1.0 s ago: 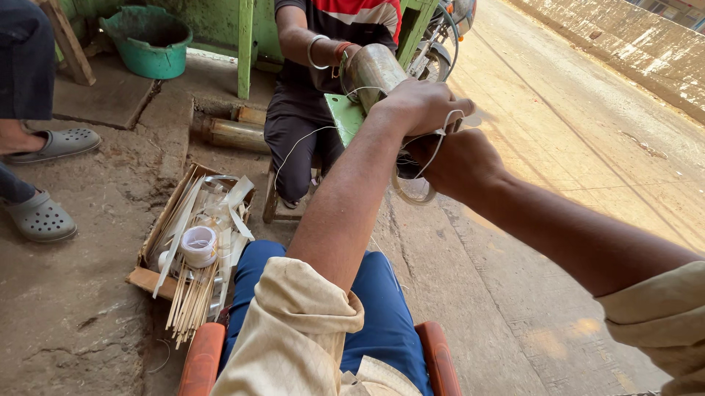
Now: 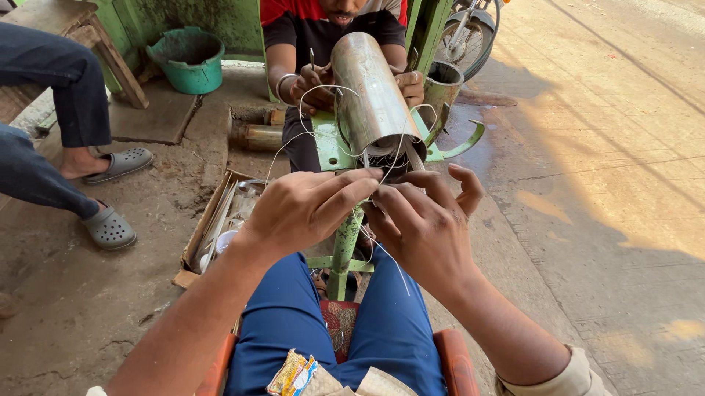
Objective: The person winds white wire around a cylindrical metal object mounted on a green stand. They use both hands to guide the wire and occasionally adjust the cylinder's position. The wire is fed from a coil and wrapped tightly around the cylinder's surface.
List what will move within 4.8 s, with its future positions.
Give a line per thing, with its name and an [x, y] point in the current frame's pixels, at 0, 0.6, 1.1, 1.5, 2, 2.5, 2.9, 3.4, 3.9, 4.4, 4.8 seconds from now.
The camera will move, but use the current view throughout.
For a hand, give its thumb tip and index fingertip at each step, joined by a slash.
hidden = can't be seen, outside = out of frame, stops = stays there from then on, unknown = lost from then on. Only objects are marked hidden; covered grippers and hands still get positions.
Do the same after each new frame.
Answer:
white wire coil: [391, 174] [395, 184] [403, 184] [411, 187] [410, 172] [403, 175] [409, 183] [400, 182] [405, 170] [404, 167] [399, 157]
left hand: [358, 189]/[366, 173] [367, 193]/[376, 186] [371, 180]/[379, 146] [446, 88]/[464, 71] [441, 93]/[450, 92] [431, 94]/[431, 77] [374, 189]/[378, 170] [365, 179]/[359, 168] [379, 171]/[370, 166] [380, 183]/[377, 159] [371, 163]/[370, 150]
right hand: [368, 208]/[379, 196] [398, 218]/[404, 209] [434, 217]/[446, 207] [351, 173]/[377, 136] [364, 157]/[347, 154] [357, 221]/[374, 173] [432, 200]/[415, 170] [418, 166]/[416, 142] [422, 165]/[419, 150] [450, 166]/[418, 145] [432, 156]/[411, 141]

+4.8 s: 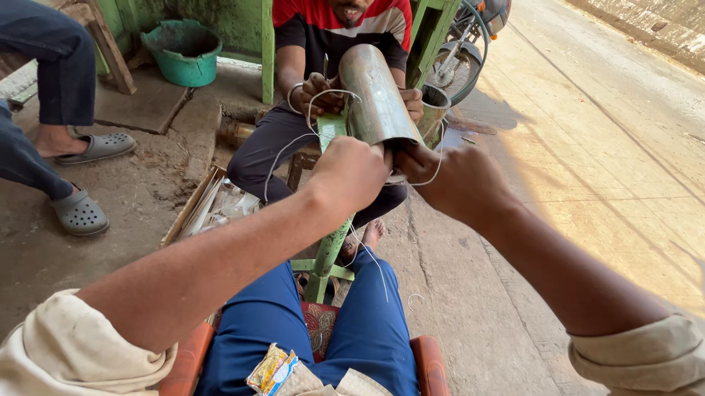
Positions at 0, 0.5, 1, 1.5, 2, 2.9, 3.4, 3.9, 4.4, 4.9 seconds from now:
metal cylinder: [378, 98] [379, 101] [376, 92] [378, 98] [385, 105] [375, 114] [387, 112] [390, 106] [387, 101] [378, 108]
white wire coil: [397, 167] [398, 164] [393, 152] [393, 159] [396, 167] [345, 148] hidden hidden hidden hidden
green swivel stand top with hooks: [352, 132] [352, 132] [352, 132] [352, 132] [352, 132] [387, 151] [361, 139] stops
left hand: [369, 170]/[369, 159] [369, 186]/[370, 168] [363, 159]/[363, 148] [368, 179]/[361, 160] [379, 176]/[381, 148] [323, 150]/[334, 104] [292, 90]/[291, 72] [384, 169]/[389, 143] [386, 161]/[384, 153] [344, 172]/[350, 162]
right hand: [426, 169]/[409, 154] [426, 181]/[403, 159] [420, 159]/[410, 150] [418, 170]/[406, 148] [417, 185]/[397, 160] [393, 271]/[400, 229] [450, 261]/[463, 232] [397, 197]/[410, 191] [433, 169]/[409, 151] [398, 175]/[381, 153]

